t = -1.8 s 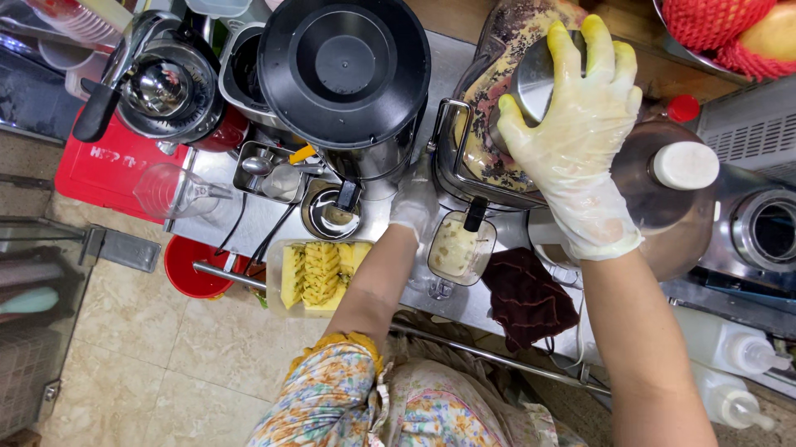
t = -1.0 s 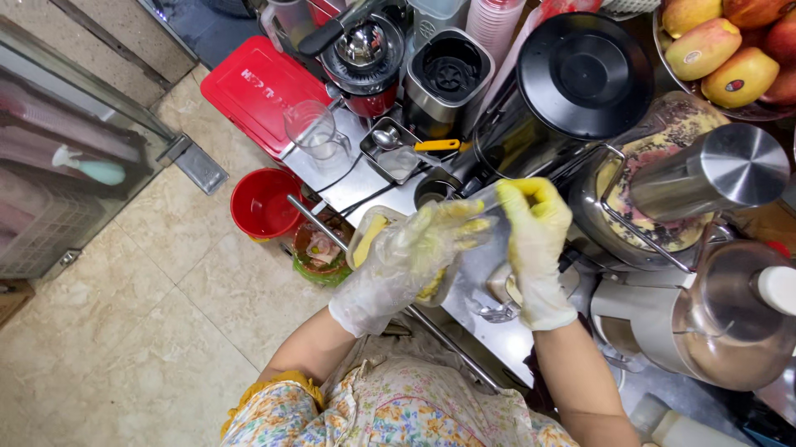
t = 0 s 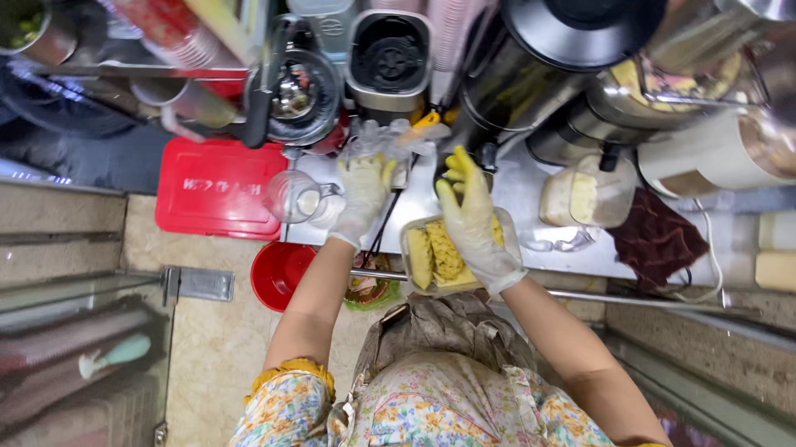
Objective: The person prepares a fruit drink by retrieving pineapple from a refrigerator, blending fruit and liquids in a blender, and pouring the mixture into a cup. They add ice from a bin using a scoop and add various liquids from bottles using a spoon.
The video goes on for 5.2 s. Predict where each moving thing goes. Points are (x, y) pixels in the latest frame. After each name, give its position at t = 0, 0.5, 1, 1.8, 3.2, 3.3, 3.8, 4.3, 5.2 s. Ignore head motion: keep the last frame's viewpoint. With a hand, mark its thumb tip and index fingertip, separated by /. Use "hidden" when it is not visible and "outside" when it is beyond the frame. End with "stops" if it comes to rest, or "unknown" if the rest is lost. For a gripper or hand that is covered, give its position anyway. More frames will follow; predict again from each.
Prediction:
clear tub of pineapple pieces: (448, 253) (471, 254) (461, 248) outside outside outside outside outside outside
left hand: (393, 165)/(379, 157) (374, 216)/(360, 200) (404, 246)/(402, 256) outside outside outside outside outside outside
right hand: (444, 186)/(459, 154) (504, 277)/(508, 260) (554, 405)/(561, 390) outside outside outside outside outside outside

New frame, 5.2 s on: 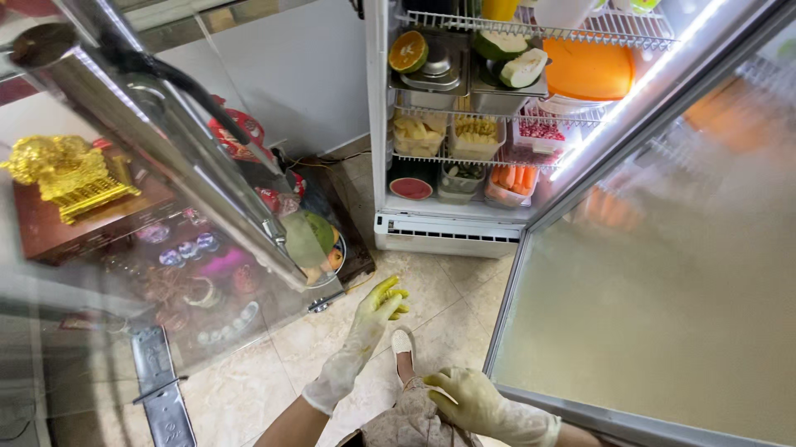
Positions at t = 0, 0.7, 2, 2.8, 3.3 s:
glass refrigerator door: (659, 279) (487, 121) hidden hidden hidden
left hand: (397, 298)/(397, 280) (185, 361)/(125, 355) outside unknown
right hand: (432, 395)/(429, 379) (341, 351)/(331, 349) outside outside outside

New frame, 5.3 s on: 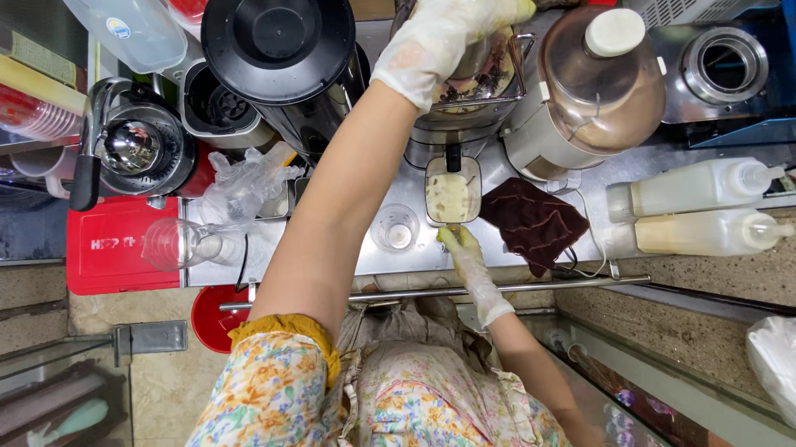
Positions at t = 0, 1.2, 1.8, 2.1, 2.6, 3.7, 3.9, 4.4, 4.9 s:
clear juice pitcher: (453, 192) (459, 264) (465, 250) (464, 247) (465, 245) (463, 243) stops
left hand: (532, 14)/(506, 10) (534, 185)/(525, 122) (536, 165)/(523, 99) (535, 159)/(522, 91) (535, 154)/(522, 84) (535, 147)/(523, 82) (535, 146)/(523, 80) (535, 144)/(523, 75) (534, 136)/(523, 66)
right hand: (442, 231)/(440, 229) (460, 253)/(457, 262) (458, 249)/(455, 254) stops

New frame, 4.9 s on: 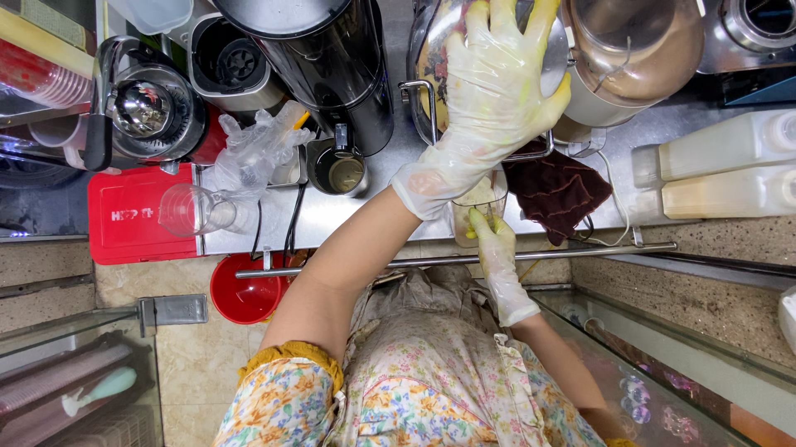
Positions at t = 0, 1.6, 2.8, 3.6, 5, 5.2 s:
clear juice pitcher: (479, 202) (458, 180) (476, 210) (456, 230) (440, 202) (432, 197)
left hand: (562, 75)/outside (496, 70)/outside (420, 240)/(406, 179) (435, 245)/(429, 185) (437, 238)/(395, 180) (432, 238)/(389, 180)
right hand: (473, 213)/(471, 217) (471, 116)/(488, 108) (511, 236)/(518, 232) (464, 243)/(494, 224) (443, 250)/(466, 236) (439, 254)/(459, 240)

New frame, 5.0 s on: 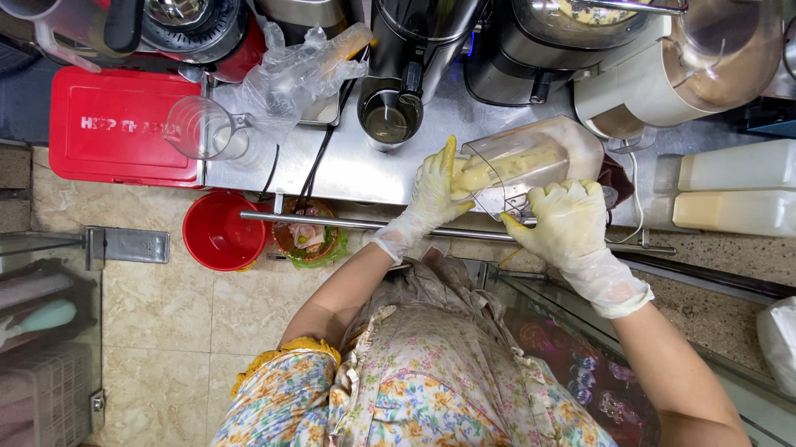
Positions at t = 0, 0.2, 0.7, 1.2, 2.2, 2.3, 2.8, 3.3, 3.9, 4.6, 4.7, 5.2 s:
clear plastic cup: (455, 178) (452, 174) (443, 171) (440, 171) (442, 169) (440, 170) (446, 167) (453, 164) stops
clear juice pitcher: (529, 164) (520, 157) (508, 149) (503, 161) (528, 162) (529, 149) (530, 124) stops
small jar of white powder: hidden hidden hidden hidden hidden hidden hidden outside outside (593, 100) (554, 114) (438, 165)
red jar lid: hidden hidden hidden hidden hidden hidden hidden outside outside (636, 79) (609, 78) (427, 129)
left hand: (473, 206)/(449, 137) (468, 205)/(442, 136) (463, 203)/(429, 129) (433, 214)/(399, 148) (451, 200)/(434, 127) (448, 200)/(432, 128) (535, 163)/(546, 115) (687, 98)/(717, 57) (722, 86)/(750, 43) (595, 131)/(579, 65) (563, 146)/(536, 82) (453, 190)/(435, 138)
right hand: (505, 217)/(536, 205) (497, 220)/(526, 208) (491, 221)/(515, 204) (491, 228)/(510, 212) (527, 197)/(523, 199) (527, 184)/(520, 188) (764, 73)/(791, 60) outside outside (615, 116)/(618, 34) (599, 116)/(588, 28) (468, 159)/(479, 151)

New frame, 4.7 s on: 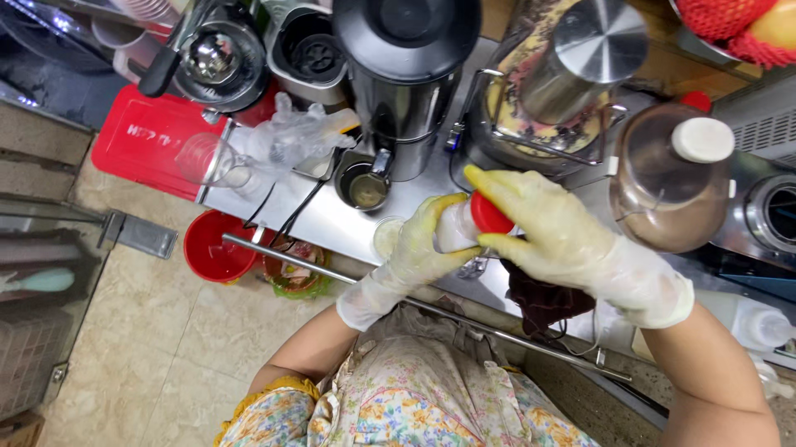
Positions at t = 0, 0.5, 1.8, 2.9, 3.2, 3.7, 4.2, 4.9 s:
small jar of white powder: (458, 227) (367, 243) (351, 244) (336, 236) (334, 236) (348, 249) (377, 283) (432, 272)
red jar lid: (491, 211) (364, 211) (348, 213) (331, 208) (328, 209) (346, 220) (378, 249) (458, 278)
small clear plastic spoon: hidden (392, 239) (367, 249) (411, 247) (411, 244) (370, 255) hidden hidden
left hand: (477, 254)/(458, 195) (381, 267)/(369, 220) (362, 265)/(347, 219) (346, 256)/(332, 213) (343, 256)/(328, 214) (356, 269)/(344, 224) (377, 303)/(384, 257) (429, 304)/(457, 259)
right hand: (488, 239)/(485, 167) (392, 245)/(406, 239) (382, 259)/(388, 260) (429, 260)/(435, 266) (425, 259)/(430, 260) (388, 270)/(392, 270) (391, 250)/(398, 244) (458, 308)/(447, 252)

